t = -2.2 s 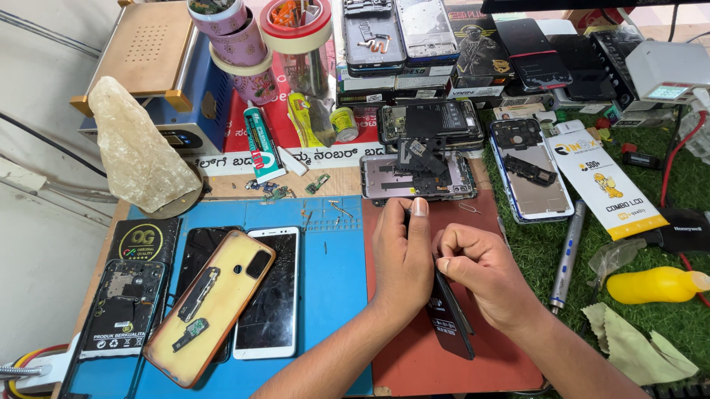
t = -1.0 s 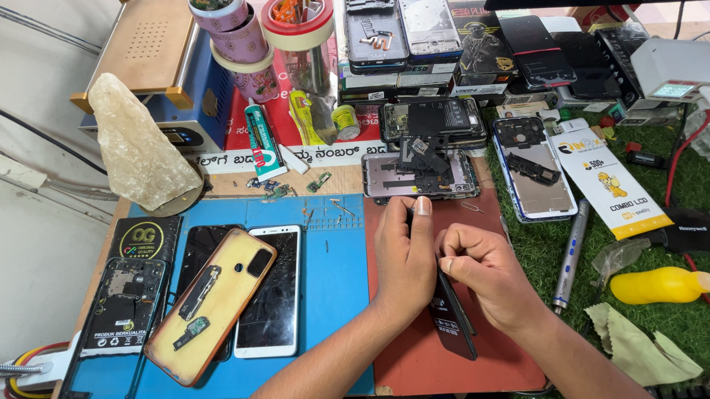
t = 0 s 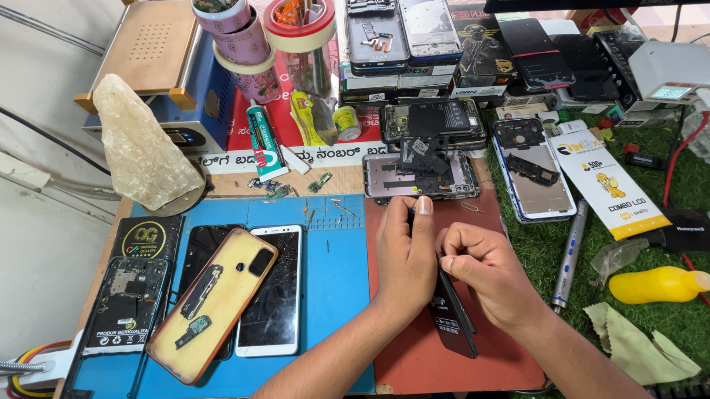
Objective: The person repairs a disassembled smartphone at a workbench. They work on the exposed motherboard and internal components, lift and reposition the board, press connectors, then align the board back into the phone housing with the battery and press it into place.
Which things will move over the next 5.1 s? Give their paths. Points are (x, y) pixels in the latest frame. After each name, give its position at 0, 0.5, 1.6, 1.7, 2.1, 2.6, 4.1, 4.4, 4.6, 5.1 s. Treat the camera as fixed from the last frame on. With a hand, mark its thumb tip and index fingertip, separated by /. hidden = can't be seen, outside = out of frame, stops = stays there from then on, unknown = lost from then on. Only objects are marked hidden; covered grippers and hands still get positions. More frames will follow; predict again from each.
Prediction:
left hand: (423, 201)/(423, 217) (422, 202)/(423, 219) (425, 207)/(415, 233) stops

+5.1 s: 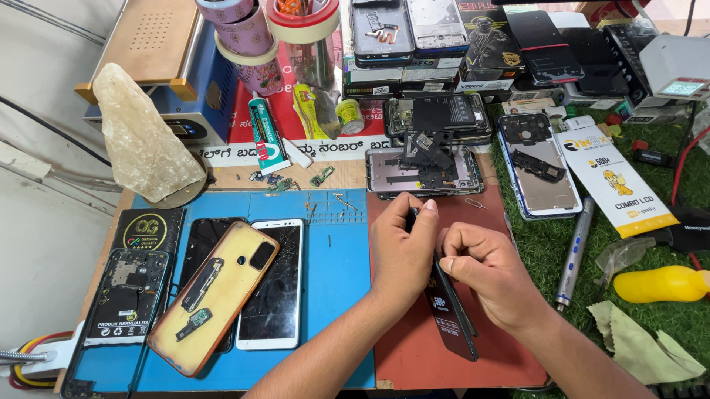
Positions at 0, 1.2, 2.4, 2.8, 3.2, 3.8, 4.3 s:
disassembled black smartphone with exposed board and battery: (439, 287) (407, 255) (420, 200) stops
left hand: (431, 203)/(422, 228) (369, 178)/(378, 193) (404, 178)/(400, 157) (403, 178)/(399, 159) (402, 176)/(397, 163) (386, 183)/(380, 177) (387, 183)/(390, 173)
right hand: (446, 265)/(457, 268) (421, 297)/(407, 232) (425, 253)/(437, 197) (421, 257)/(437, 197) (425, 251)/(437, 194) (421, 242)/(426, 196) (425, 242)/(430, 197)

